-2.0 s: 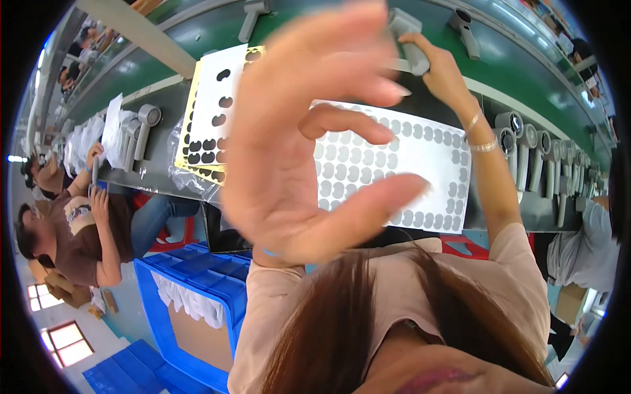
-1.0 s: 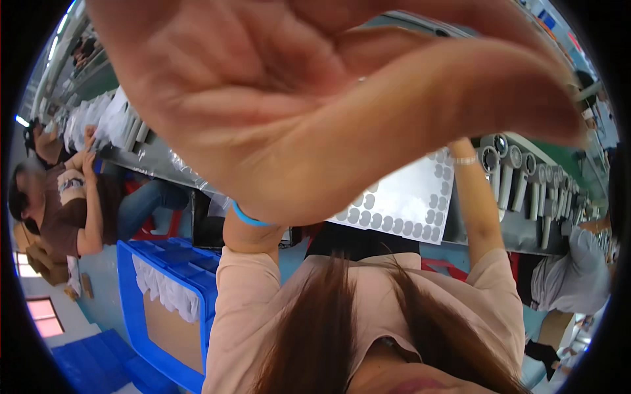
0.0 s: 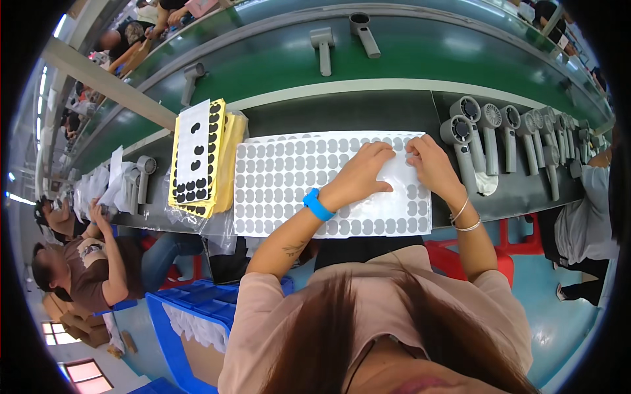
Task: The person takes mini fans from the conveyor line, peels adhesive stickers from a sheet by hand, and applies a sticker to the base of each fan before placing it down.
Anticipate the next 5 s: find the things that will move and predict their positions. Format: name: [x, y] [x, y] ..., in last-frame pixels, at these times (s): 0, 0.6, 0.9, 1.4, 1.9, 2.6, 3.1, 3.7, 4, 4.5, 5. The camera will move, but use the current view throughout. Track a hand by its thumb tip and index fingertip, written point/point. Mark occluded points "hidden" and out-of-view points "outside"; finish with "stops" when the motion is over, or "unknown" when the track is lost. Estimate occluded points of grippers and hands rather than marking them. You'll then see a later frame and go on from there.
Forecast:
gray handheld mini fan: [364, 34] [364, 34] [364, 34] [336, 30] [343, 159] [334, 176] [334, 171] stops
small gray oval sticker: hidden [411, 163] [409, 163] [416, 164] [388, 194] [366, 200] stops
left hand: [387, 188]/[393, 156] [384, 186]/[395, 158] [367, 69]/[376, 63] [327, 49]/[326, 35] [349, 187]/[337, 159] [357, 211]/[351, 177] [354, 208]/[353, 177] [354, 208]/[353, 177] [354, 207]/[354, 178] [356, 207]/[356, 180] [357, 205]/[357, 184]
right hand: [411, 160]/[412, 151] [414, 165]/[414, 159] [412, 165]/[414, 159] [419, 160]/[420, 157] [399, 196]/[404, 190] [377, 201]/[381, 192] [373, 198]/[376, 191] [371, 198]/[375, 192] stops

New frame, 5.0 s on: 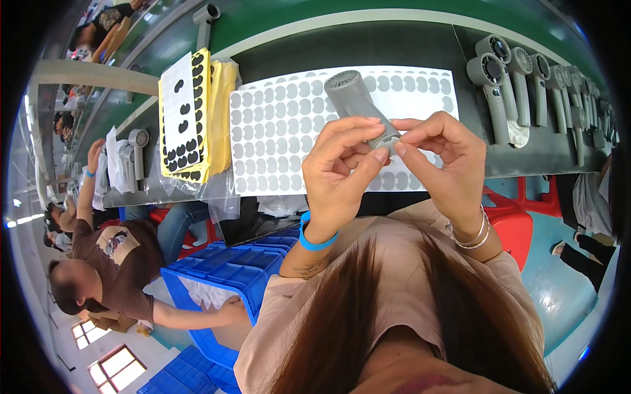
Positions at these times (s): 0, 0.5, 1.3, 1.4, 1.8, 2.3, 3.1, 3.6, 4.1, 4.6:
gray handheld mini fan: [358, 108] [354, 115] outside outside outside outside stops
gray handheld mini fan: [491, 92] [491, 92] [491, 92] [491, 92] [491, 92] [491, 92] [496, 92] [462, 62] [359, 116] [358, 120]
small gray oval sticker: [385, 147] [384, 151] [353, 39] [348, 12] hidden hidden hidden hidden hidden hidden
small gray oval sticker: hidden hidden hidden hidden hidden [451, 124] [477, 178] [489, 178] [399, 154] [387, 159]
left hand: [380, 153]/[380, 127] [374, 157]/[376, 131] [373, 44]/[363, 29] [365, 17]/[356, 6] outside [432, 120]/[439, 108] [480, 136]/[502, 133] [456, 85]/[477, 68] [383, 148]/[357, 129] [380, 169]/[374, 136]
right hand: [401, 145]/[406, 142] [398, 143]/[412, 138] [432, 122]/[434, 118] [444, 119]/[445, 114] [457, 134]/[456, 125] [451, 123]/[456, 121] [483, 179]/[488, 175] [498, 184]/[505, 184] [416, 153]/[420, 142] [401, 160]/[405, 150]

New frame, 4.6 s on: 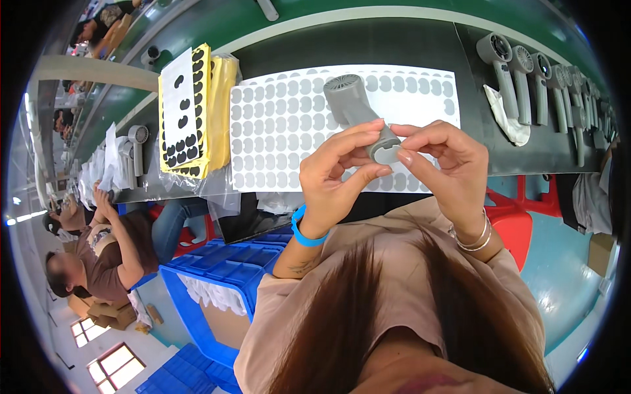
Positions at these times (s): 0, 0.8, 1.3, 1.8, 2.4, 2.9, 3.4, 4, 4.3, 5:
gray handheld mini fan: [359, 115] [362, 114] [362, 112] [362, 113] [362, 115] [356, 116] [340, 116] [325, 51] [317, 34] outside
small gray oval sticker: [387, 155] [387, 154] [387, 153] [386, 154] [383, 158] [372, 154] [359, 141] [365, 86] [341, 55] hidden
left hand: [381, 165]/[374, 132] [379, 165]/[376, 134] [381, 164]/[376, 135] [379, 161]/[374, 135] [374, 161]/[372, 138] [362, 154]/[359, 134] [381, 150]/[351, 129] [368, 103]/[351, 72] [331, 77]/[306, 36] [353, 122]/[350, 101]
right hand: [402, 155]/[406, 146] [403, 156]/[407, 147] [402, 155]/[407, 148] [401, 157]/[405, 152] [400, 159]/[404, 156] [399, 147]/[397, 131] [366, 137]/[343, 113] [363, 86]/[330, 60] [348, 47]/[314, 30] [402, 42]/[396, 32]

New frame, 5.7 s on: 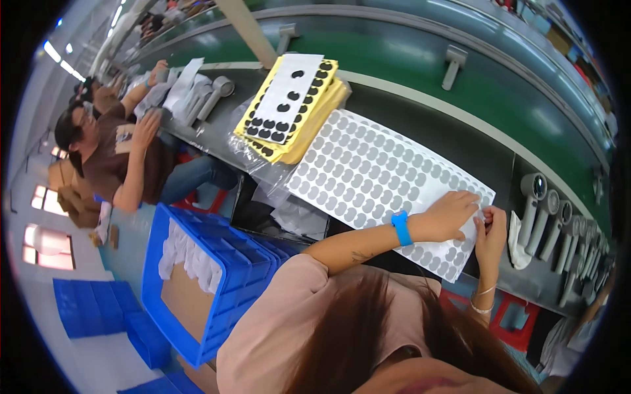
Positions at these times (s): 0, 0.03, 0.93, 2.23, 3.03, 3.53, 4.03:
gray handheld mini fan: [530, 204] [530, 204] [535, 201] [443, 183] [452, 187] stops
small gray oval sticker: [480, 216] [480, 216] hidden [453, 220] [452, 218] stops
left hand: [459, 234]/[474, 205] [460, 235]/[475, 206] [516, 233]/[527, 233] [433, 214]/[444, 192] [439, 227]/[450, 200] [440, 223]/[450, 199] [440, 222]/[449, 198]
right hand: [479, 220]/[485, 213] [479, 220]/[485, 212] [478, 244]/[482, 241] [463, 224]/[483, 212] stops

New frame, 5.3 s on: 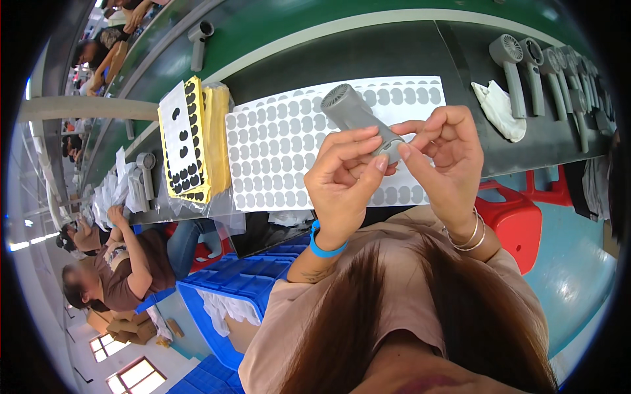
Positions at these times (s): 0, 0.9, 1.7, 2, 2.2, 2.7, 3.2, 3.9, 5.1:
gray handheld mini fan: [360, 121] [323, 100] outside stops
gray handheld mini fan: outside outside outside outside outside outside outside outside [347, 143]
small gray oval sticker: [390, 154] [346, 126] hidden hidden hidden hidden hidden hidden hidden
small gray oval sticker: hidden hidden hidden hidden [432, 147] [429, 154] [439, 134] [446, 126] [386, 178]
left hand: [382, 160]/[378, 139] [359, 125]/[331, 113] [348, 127]/[340, 103] [388, 179]/[374, 118] [389, 180]/[376, 118] [386, 183]/[372, 120] [409, 11]/[422, 1] outside [372, 194]/[363, 161]
right hand: [403, 147]/[426, 124] [355, 119]/[336, 102] [375, 21]/[361, 14] [428, 114]/[424, 108] [435, 150]/[436, 144] [433, 152]/[437, 148] [448, 135]/[451, 132] [456, 129]/[459, 127] [399, 181]/[402, 169]

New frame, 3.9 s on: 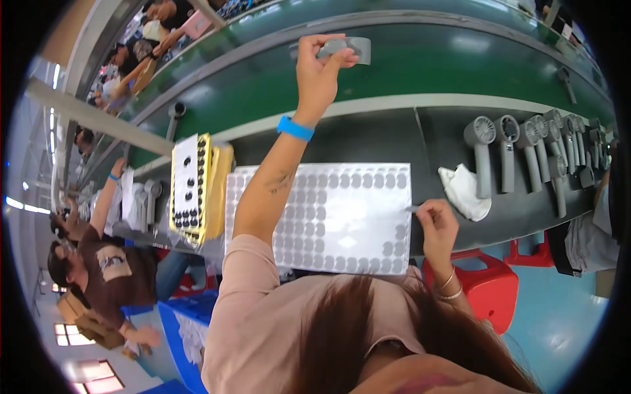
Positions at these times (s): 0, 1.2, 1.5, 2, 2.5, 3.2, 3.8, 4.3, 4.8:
gray handheld mini fan: [344, 50] [303, 230] [306, 234] [303, 235] [301, 236] [298, 238] [295, 238] [293, 236] [290, 147]
small gray oval sticker: [411, 209] [338, 255] [332, 260] [330, 261] [330, 260] [330, 260] [331, 256] [328, 255] [310, 169]
left hand: [348, 53]/[335, 39] [328, 265]/[322, 240] [330, 271]/[323, 241] [326, 266]/[323, 237] [327, 265]/[324, 238] [327, 265]/[326, 241] [328, 259]/[325, 245] [325, 259]/[324, 245] [327, 177]/[320, 160]
right hand: [420, 212]/[422, 210] [347, 259]/[349, 250] [343, 262]/[345, 256] [342, 262]/[342, 256] unknown

